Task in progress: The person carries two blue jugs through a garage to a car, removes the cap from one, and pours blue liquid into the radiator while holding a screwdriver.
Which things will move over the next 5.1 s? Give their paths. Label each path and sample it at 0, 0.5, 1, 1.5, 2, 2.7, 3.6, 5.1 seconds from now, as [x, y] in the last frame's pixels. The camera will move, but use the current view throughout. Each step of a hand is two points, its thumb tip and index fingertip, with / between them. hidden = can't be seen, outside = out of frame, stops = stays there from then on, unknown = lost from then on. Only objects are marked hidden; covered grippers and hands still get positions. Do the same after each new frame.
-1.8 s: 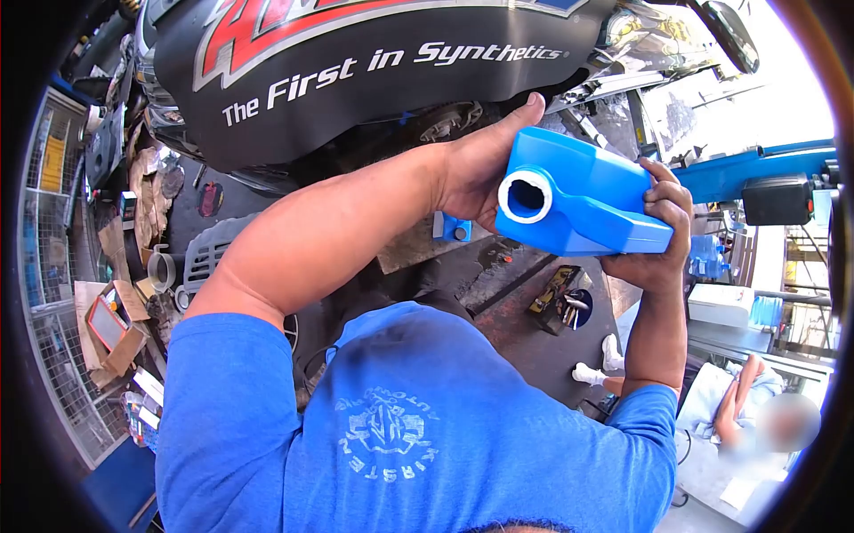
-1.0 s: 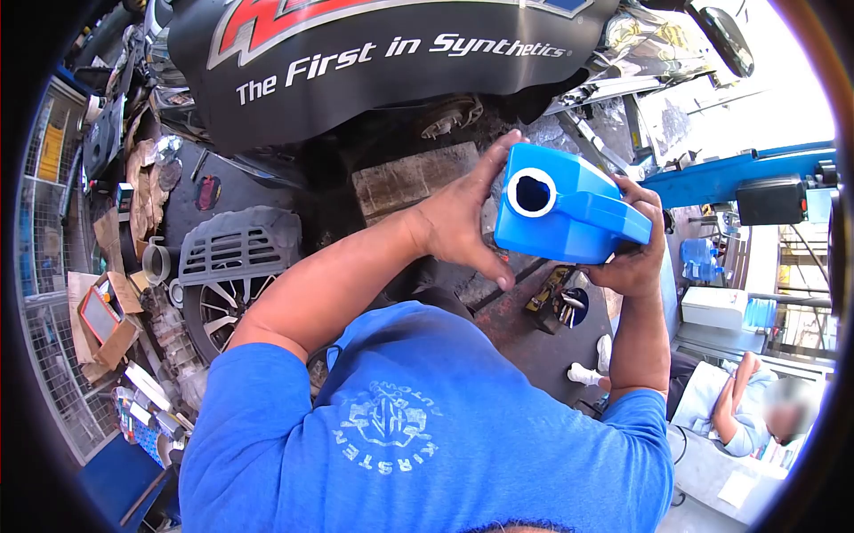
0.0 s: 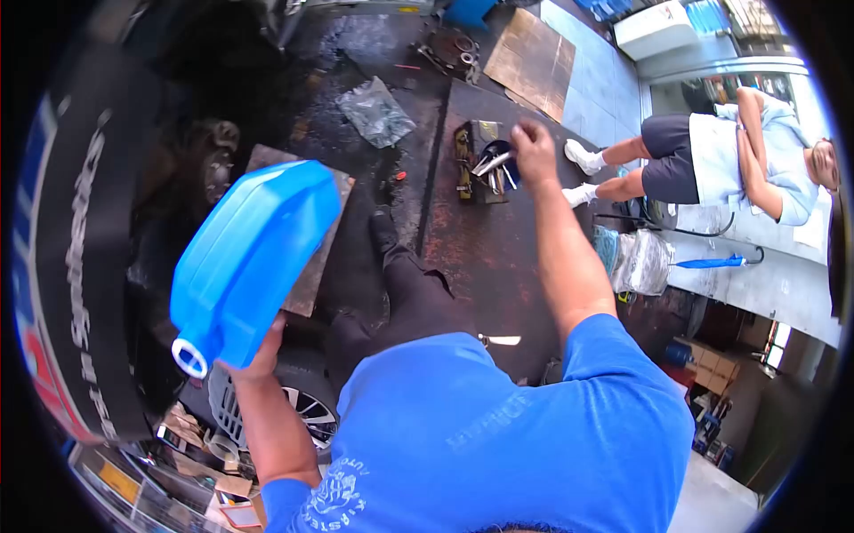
blue coolant jug: [254, 260] [258, 196] [268, 216] [207, 470] outside outside outside [224, 531]
black-handled screwdriver: hidden hidden [492, 157] [393, 124] [124, 450] outside outside outside
left hand: [275, 321]/[231, 288] [278, 234]/[237, 218] [299, 258]/[214, 243] [249, 462]/[189, 493] [248, 531]/outside outside [241, 521]/outside outside/[219, 531]
right hand: [511, 131]/[515, 126] [476, 159]/[479, 166] [490, 165]/[487, 168] [402, 145]/[390, 137] [141, 484]/[118, 428] outside outside outside

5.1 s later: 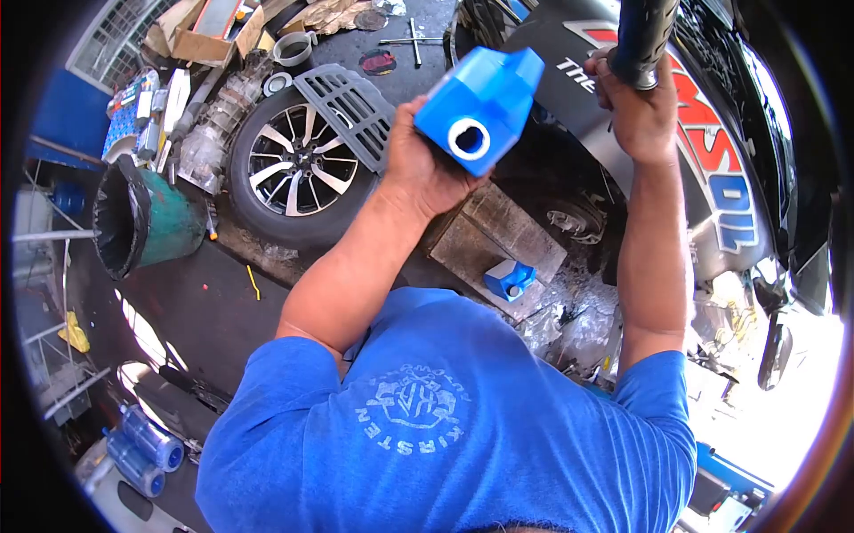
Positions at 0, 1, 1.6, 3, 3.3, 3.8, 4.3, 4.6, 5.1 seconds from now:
blue coolant jug: [479, 107] [454, 26] [471, 16] [473, 30] [479, 33] [489, 44] [496, 53] [497, 61] [500, 75]
black-handled screwdriver: [636, 60] [615, 184] [627, 210] [597, 252] [586, 245] [582, 239] [580, 227] [548, 232] [516, 233]
left hand: [421, 92]/[477, 92] [398, 30]/[469, 38] [402, 17]/[499, 37] [422, 43]/[505, 53] [428, 42]/[498, 55] [437, 41]/[503, 56] [432, 49]/[506, 60] [429, 57]/[502, 70] [448, 67]/[496, 75]
right hand: [603, 67]/[605, 45] [623, 190]/[599, 179] [631, 234]/[617, 188] [596, 282]/[583, 234] [580, 268]/[579, 221] [576, 259]/[574, 218] [578, 241]/[573, 212] [551, 233]/[548, 221] [520, 244]/[525, 231]

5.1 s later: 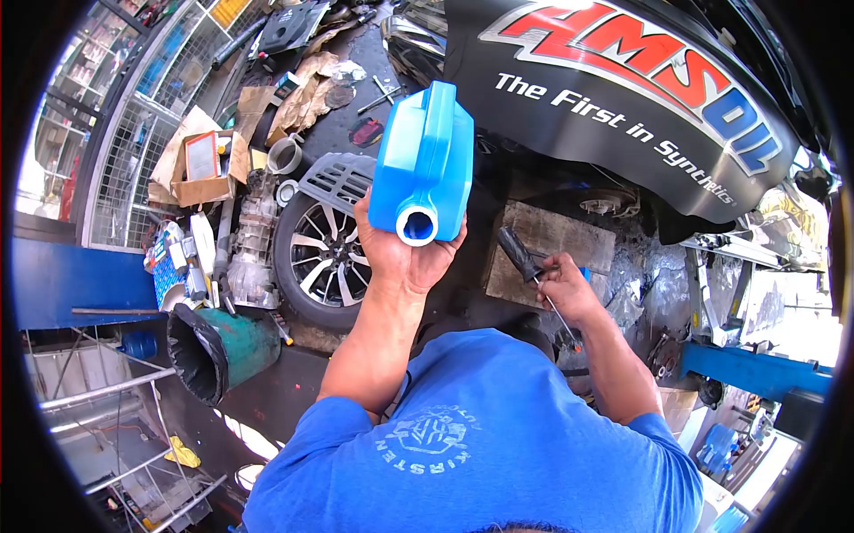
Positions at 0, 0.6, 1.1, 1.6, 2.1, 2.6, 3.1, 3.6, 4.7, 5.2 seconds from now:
blue coolant jug: [423, 163] [456, 235] [523, 306] [641, 289] [687, 4] outside outside outside outside outside
black-handled screwdriver: [531, 272] [598, 176] [555, 241] [693, 208] outside outside outside outside outside outside
left hand: [374, 186]/[420, 165] [403, 236]/[451, 230] [468, 279]/[532, 301] [623, 192]/[693, 124] outside outside outside outside outside outside
right hand: [538, 282]/[540, 265] [608, 239]/[584, 172] [564, 292]/[565, 270] [679, 264]/[686, 226] unknown

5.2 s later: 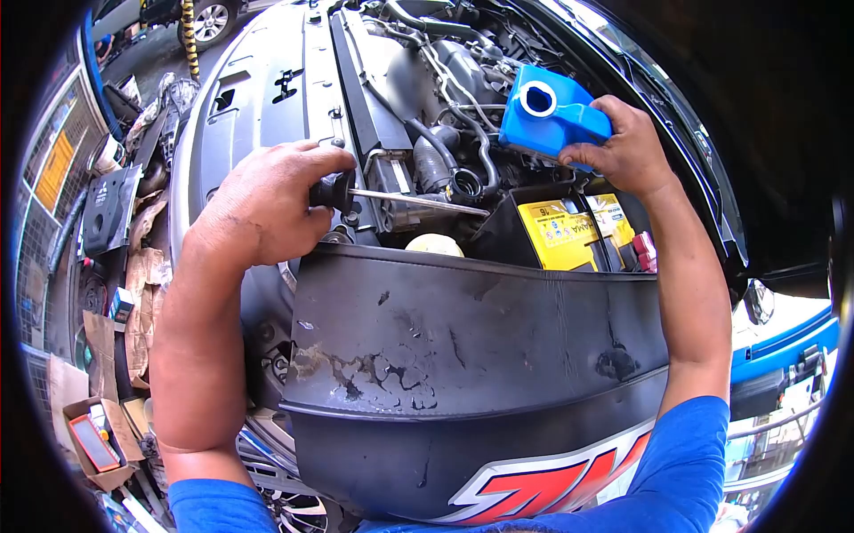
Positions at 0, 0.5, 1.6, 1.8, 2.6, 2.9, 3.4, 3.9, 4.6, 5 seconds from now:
blue coolant jug: [551, 116] [548, 122] [533, 127] [532, 128] [532, 129] stops
black-handled screwdriver: [354, 192] [354, 191] [353, 204] [353, 208] [339, 207] [335, 212] [335, 212] [336, 213] [364, 223] [419, 233]
left hand: [311, 209]/[342, 168] [313, 211]/[344, 169] [315, 218]/[343, 178] [314, 221]/[341, 182] [301, 219]/[328, 183] [294, 223]/[324, 186] [296, 224]/[328, 184] [298, 222]/[333, 180] [347, 231]/[381, 199] [400, 208]/[429, 180]
right hand: [560, 161]/[583, 116] [557, 168]/[580, 124] [544, 169]/[564, 128] [544, 171]/[563, 129] [544, 173]/[561, 133] [544, 172]/[563, 132] [546, 172]/[566, 133] [547, 172]/[566, 133] [547, 174]/[572, 139] [546, 174]/[575, 140]

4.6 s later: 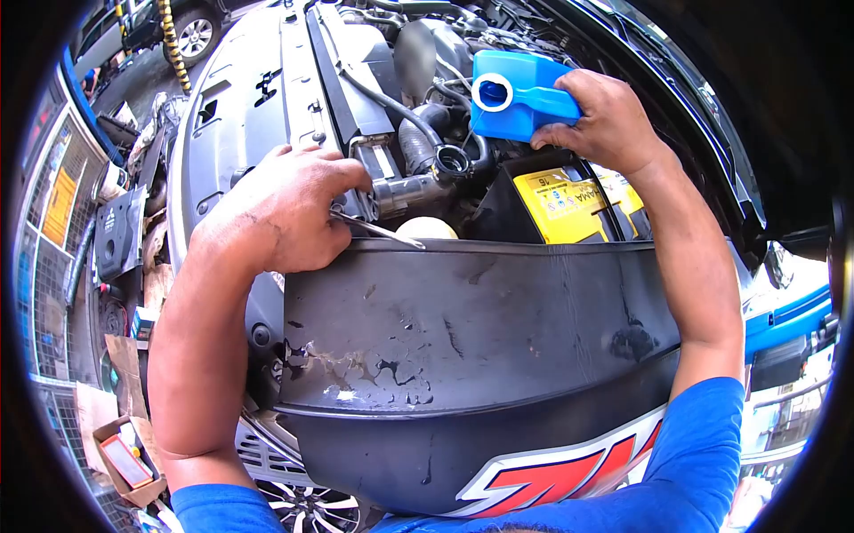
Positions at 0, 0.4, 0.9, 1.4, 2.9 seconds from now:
blue coolant jug: [520, 97] [522, 97] [521, 99] [523, 101] [563, 93]
black-handled screwdriver: [339, 216] [396, 220] [337, 248] stops
left hand: [325, 225]/[358, 189] [377, 195]/[408, 162] [421, 131]/[440, 104] [460, 118]/[482, 89] [521, 107]/[509, 99]
right hand: [538, 141]/[560, 99] [537, 141]/[563, 101] [536, 142]/[558, 102] [538, 146]/[561, 103] [581, 152]/[605, 93]

